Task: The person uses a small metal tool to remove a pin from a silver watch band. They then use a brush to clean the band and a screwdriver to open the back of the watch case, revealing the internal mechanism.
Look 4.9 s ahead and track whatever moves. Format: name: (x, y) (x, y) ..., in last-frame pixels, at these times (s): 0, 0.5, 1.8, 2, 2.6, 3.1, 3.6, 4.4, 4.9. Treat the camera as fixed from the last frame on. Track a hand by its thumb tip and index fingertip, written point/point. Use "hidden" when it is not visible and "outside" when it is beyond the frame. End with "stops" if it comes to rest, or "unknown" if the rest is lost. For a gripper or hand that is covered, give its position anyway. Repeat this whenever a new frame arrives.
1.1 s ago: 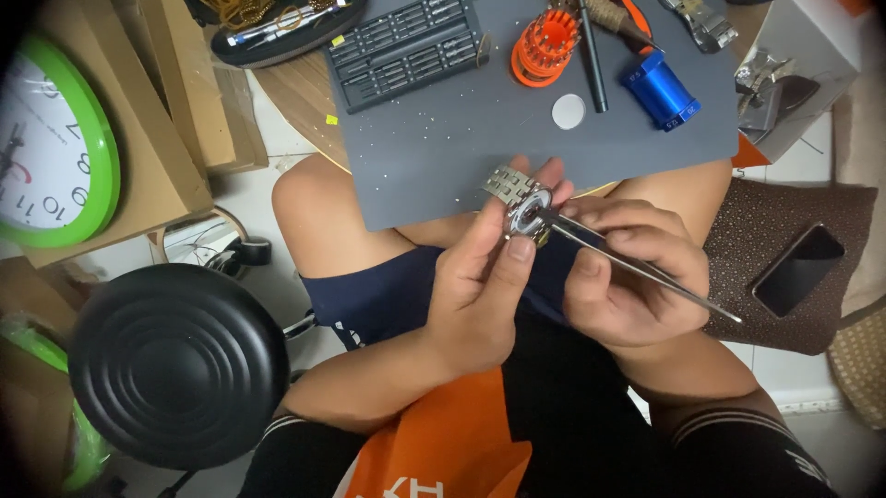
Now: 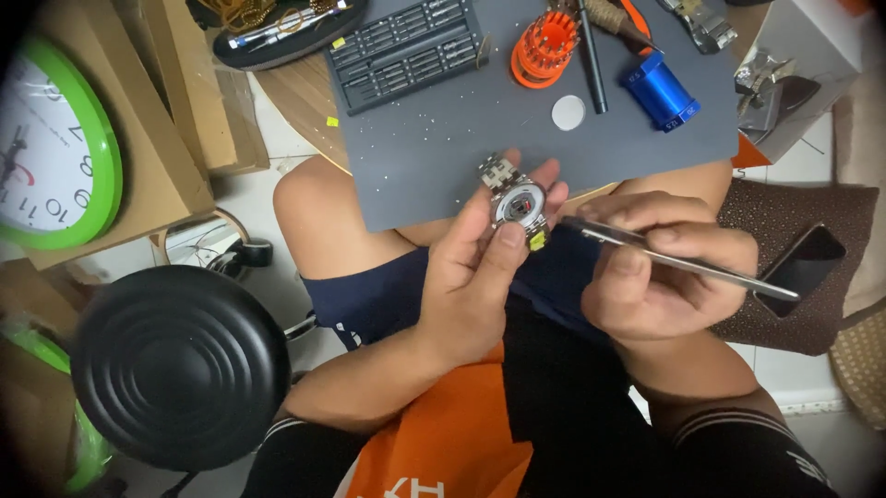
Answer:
silver metal-band wristwatch: (518, 205) (499, 196) (431, 253) (414, 254) (495, 232) (509, 243) (539, 264) (547, 256) (497, 248)
metal tweezers: (678, 260) (641, 262) (681, 252) (676, 250) (571, 273) (562, 281) (594, 291) (589, 276) (540, 281)
left hand: (518, 228)/(515, 158) (496, 223)/(492, 152) (425, 275)/(416, 210) (407, 281)/(397, 215) (483, 268)/(481, 188) (498, 280)/(498, 190) (540, 300)/(541, 213) (542, 290)/(556, 210) (485, 281)/(498, 199)
right hand: (623, 243)/(660, 233) (616, 271)/(607, 259) (681, 267)/(671, 237) (673, 262)/(670, 230) (537, 274)/(556, 236) (527, 271)/(543, 238) (562, 284)/(576, 260) (568, 257)/(578, 254) (513, 260)/(524, 252)

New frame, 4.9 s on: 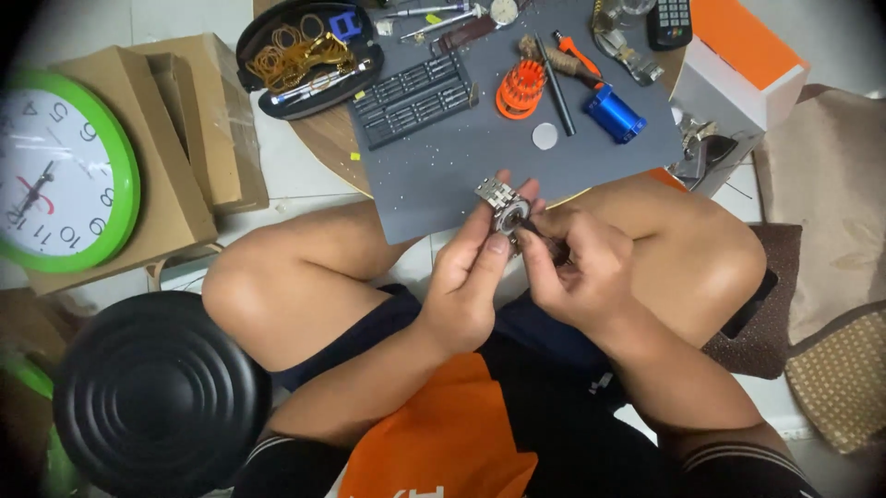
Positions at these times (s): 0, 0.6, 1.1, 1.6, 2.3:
silver metal-band wristwatch: (509, 212) (495, 205) (510, 177) (505, 107) (494, 107)
metal tweezers: (544, 241) (531, 233) (545, 212) (537, 146) (530, 138)
left hand: (503, 235)/(506, 177) (494, 231)/(497, 174) (504, 201)/(521, 154) (498, 125)/(519, 90) (491, 108)/(500, 77)
right hand: (521, 226)/(529, 219) (511, 225)/(524, 213) (521, 202)/(531, 195) (520, 141)/(530, 141) (510, 135)/(517, 124)

